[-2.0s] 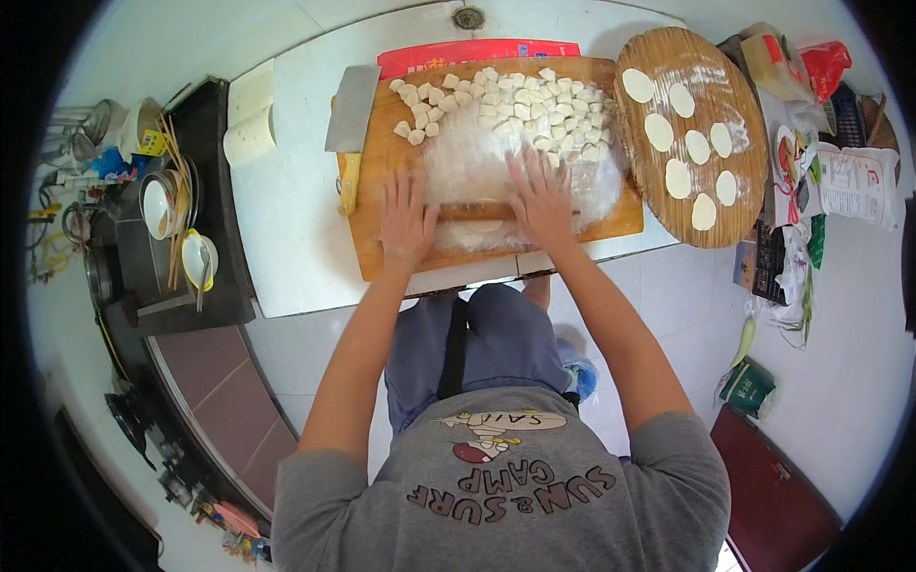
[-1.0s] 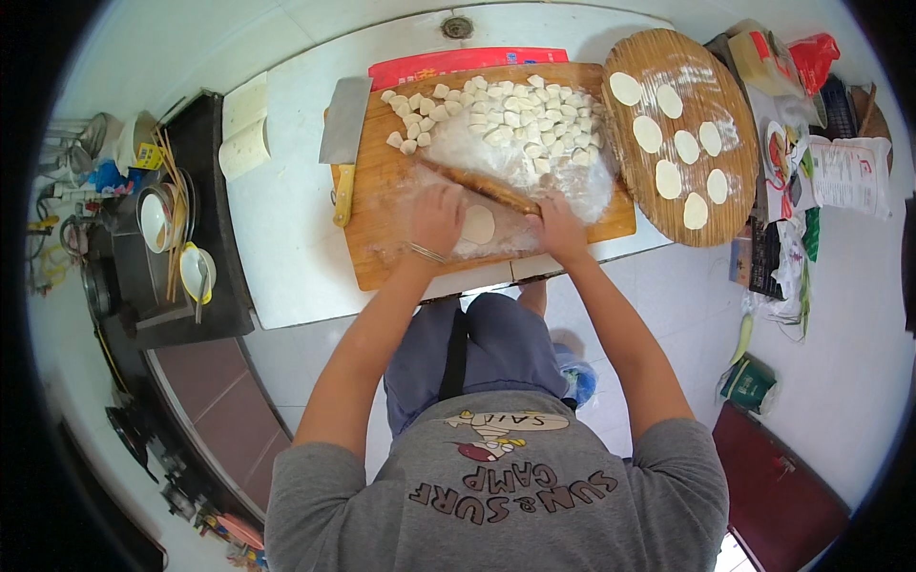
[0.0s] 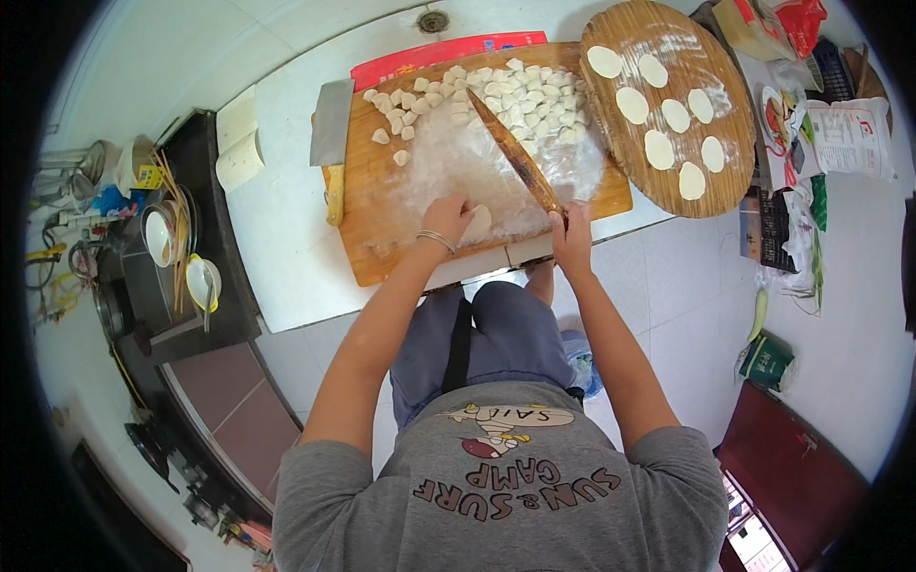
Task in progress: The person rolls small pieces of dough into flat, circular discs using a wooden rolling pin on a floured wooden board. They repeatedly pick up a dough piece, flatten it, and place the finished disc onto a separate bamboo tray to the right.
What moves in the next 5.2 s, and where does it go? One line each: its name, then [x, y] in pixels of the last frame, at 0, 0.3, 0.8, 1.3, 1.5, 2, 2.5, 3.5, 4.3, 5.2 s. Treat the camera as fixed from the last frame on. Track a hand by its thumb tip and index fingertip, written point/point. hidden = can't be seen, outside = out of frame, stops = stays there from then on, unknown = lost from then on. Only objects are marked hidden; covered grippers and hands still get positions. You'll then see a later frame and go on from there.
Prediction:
wooden rolling pin: [517, 154] [517, 159] [523, 158] [491, 209] [498, 182] [486, 203] [524, 152] [477, 220] [490, 173] [491, 217]
piece of white dough: [477, 220] [481, 215] [487, 205] [494, 196] [494, 196] [494, 196] [501, 200] [489, 204] [488, 207] [501, 202]
left hand: [470, 214]/[465, 209] [418, 225]/[416, 218] [481, 208]/[478, 203] [448, 211]/[438, 179] [459, 198]/[450, 159] [453, 205]/[441, 170] [499, 191]/[493, 173] [446, 222]/[439, 187] [475, 215]/[463, 195] [452, 226]/[439, 190]
right hand: [553, 214]/[562, 207] [554, 218]/[564, 210] [558, 221]/[568, 216] [531, 230]/[545, 216] [533, 197]/[549, 168] [527, 208]/[535, 174] [556, 212]/[571, 201] [521, 225]/[530, 188] [537, 219]/[547, 203] [525, 231]/[531, 189]

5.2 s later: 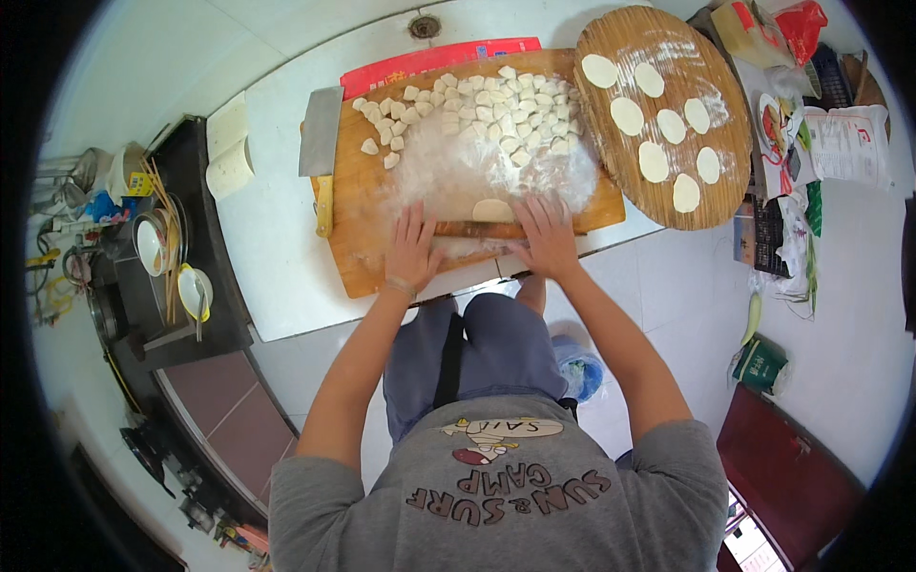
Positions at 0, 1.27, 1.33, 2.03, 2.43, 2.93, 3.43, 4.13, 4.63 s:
wooden rolling pin: [482, 229] [473, 220] [475, 226] [508, 159] [535, 161] [576, 166] [683, 169] [628, 151] [561, 174]
piece of white dough: [492, 213] [481, 210] [484, 215] [486, 207] [476, 204] [505, 204] [669, 102] [649, 79] [649, 79]
left hand: [443, 237]/[430, 200] [441, 214]/[422, 178] [440, 238]/[422, 202] [492, 242]/[495, 209] [471, 202]/[466, 178] [509, 197]/[502, 187] [666, 91]/[665, 90] [483, 144]/[477, 134] [499, 174]/[503, 163]
right hand: [516, 243]/[523, 201] [512, 188]/[523, 157] [514, 218]/[522, 187] [549, 200]/[546, 199] [569, 216]/[564, 214] [602, 228]/[596, 225] [682, 231]/[671, 227] [645, 217]/[636, 214] [590, 238]/[585, 235]

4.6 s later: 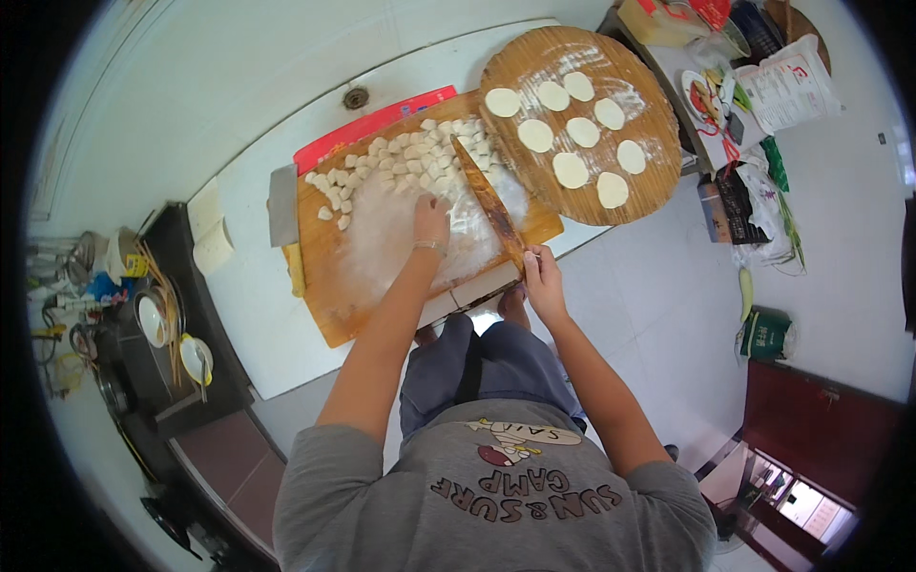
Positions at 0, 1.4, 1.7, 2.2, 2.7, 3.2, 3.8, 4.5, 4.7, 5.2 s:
wooden rolling pin: [491, 203] [444, 227] [418, 261] [418, 246] [423, 250] [456, 196] [449, 215] [410, 270] [419, 254] [416, 273]
piece of white dough: [434, 203] [416, 256] [416, 256] [416, 256] [414, 254] [453, 228] [429, 256] [420, 261] stops
left hand: [445, 216]/[446, 206] [412, 242]/[386, 218] [386, 268]/[365, 242] [386, 257]/[363, 229] [415, 269]/[410, 245] [451, 233]/[442, 223] [451, 288]/[435, 251] [388, 280]/[365, 250] [389, 261]/[365, 230] [386, 276]/[361, 248]
right hand: [528, 254]/[526, 253] [483, 261]/[494, 251] [448, 259]/[456, 240] [443, 230]/[443, 196] [458, 260]/[459, 240] [495, 239]/[498, 234] [489, 250]/[495, 236] [448, 256]/[447, 221] [456, 241]/[457, 208] [454, 262]/[460, 225]

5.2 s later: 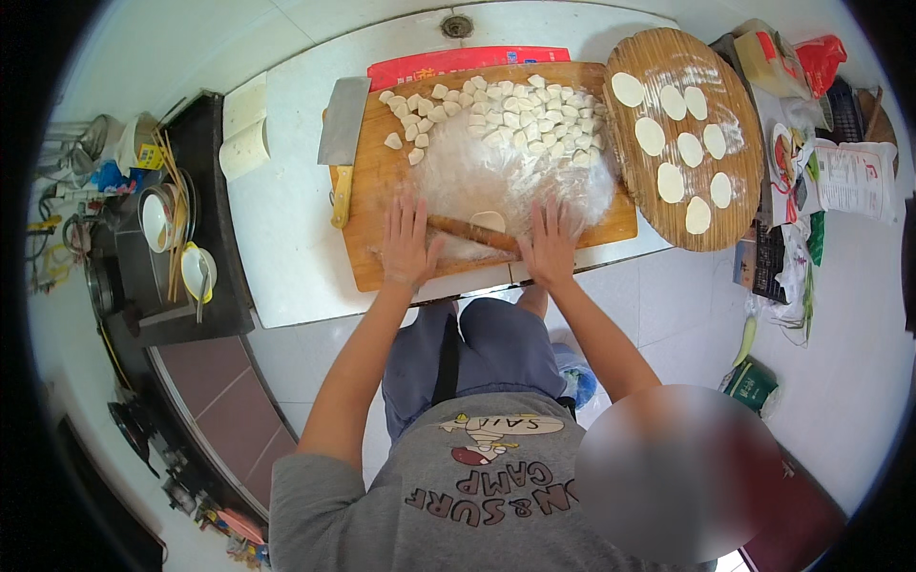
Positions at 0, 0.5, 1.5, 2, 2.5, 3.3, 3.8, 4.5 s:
wooden rolling pin: [475, 235] [510, 180] [497, 202] [502, 197] [502, 209] [496, 197] [576, 160] [656, 182]
piece of white dough: [488, 223] [489, 224] [496, 222] [496, 222] [496, 222] [496, 222] [495, 217] [555, 214]
left hand: [440, 228]/[420, 192] [499, 237]/[482, 211] [455, 212]/[432, 173] [473, 201]/[445, 168] [460, 240]/[450, 202] [475, 217]/[463, 176] [490, 218]/[492, 192] [555, 206]/[557, 198]
right hand: [518, 233]/[536, 196] [549, 227]/[561, 210] [534, 190]/[546, 155] [540, 222]/[549, 204] [553, 232]/[558, 214] [527, 219]/[531, 198] [582, 231]/[595, 220] [636, 257]/[646, 252]

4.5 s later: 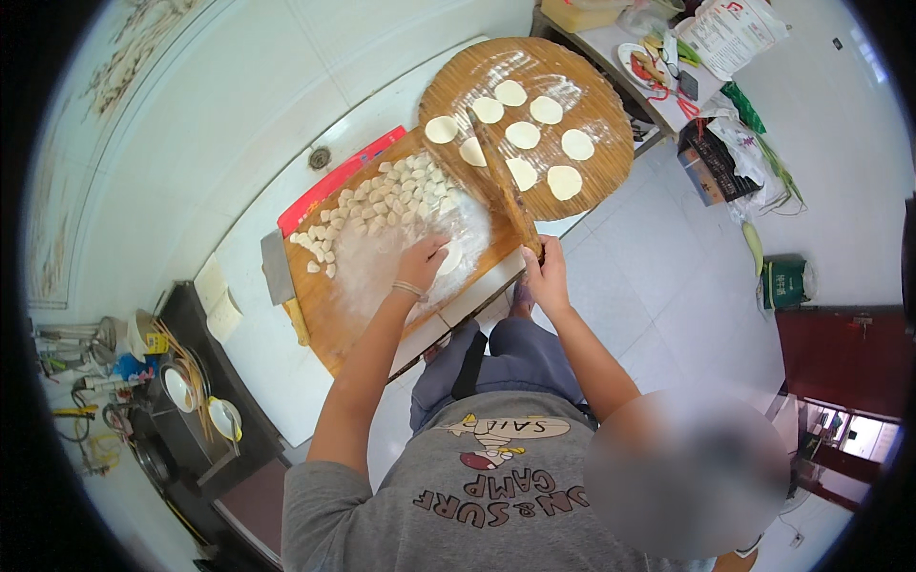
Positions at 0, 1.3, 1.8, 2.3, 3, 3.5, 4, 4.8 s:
wooden rolling pin: [504, 183] [485, 197] [447, 229] [412, 250] [425, 242] [415, 272] [406, 305] [398, 280]
piece of white dough: [448, 257] [495, 191] stops
piece of white dough: hidden hidden [391, 262] [401, 288] stops
left hand: [445, 251]/[446, 244] [415, 235]/[405, 224] [413, 266]/[408, 258] [414, 294]/[405, 280] [422, 275]/[398, 258] [380, 291]/[350, 275] [387, 322]/[361, 300] [407, 299]/[398, 279]
right hand: [526, 251]/[535, 241] [523, 266]/[531, 256] [490, 280]/[495, 267] [456, 295]/[461, 281] [466, 289]/[472, 275] [462, 288]/[462, 270] [432, 285]/[422, 255] [442, 286]/[442, 268]

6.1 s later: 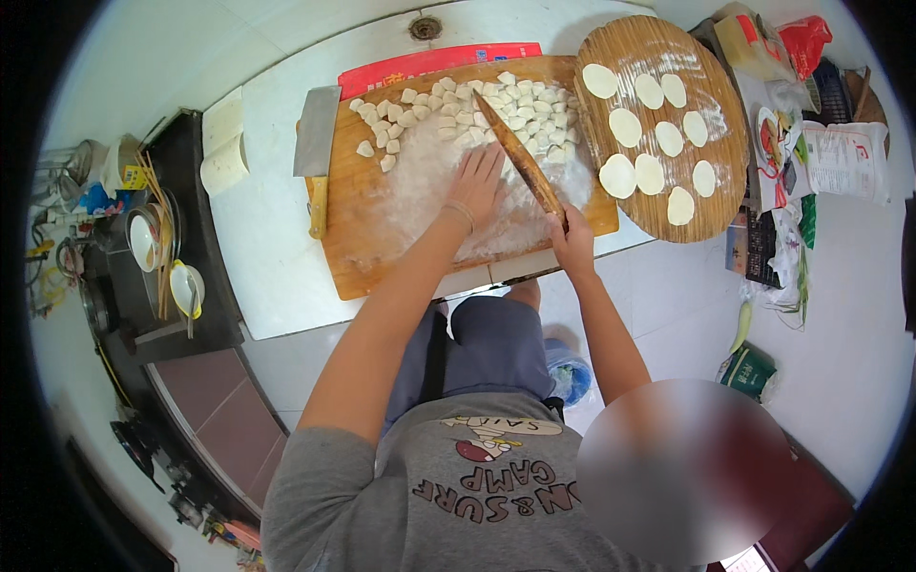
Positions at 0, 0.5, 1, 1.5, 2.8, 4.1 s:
wooden rolling pin: [520, 156] [483, 194] [465, 224] [452, 244] [457, 234] [469, 236]
left hand: [503, 194]/[500, 155] [469, 253]/[458, 212] [427, 226]/[409, 189] [418, 245]/[399, 209] [422, 241]/[401, 208] [430, 246]/[415, 211]
right hand: [549, 217]/[557, 209] [529, 234]/[537, 219] [510, 223]/[520, 188] [497, 232]/[501, 196] [498, 230]/[500, 204] [514, 234]/[518, 213]

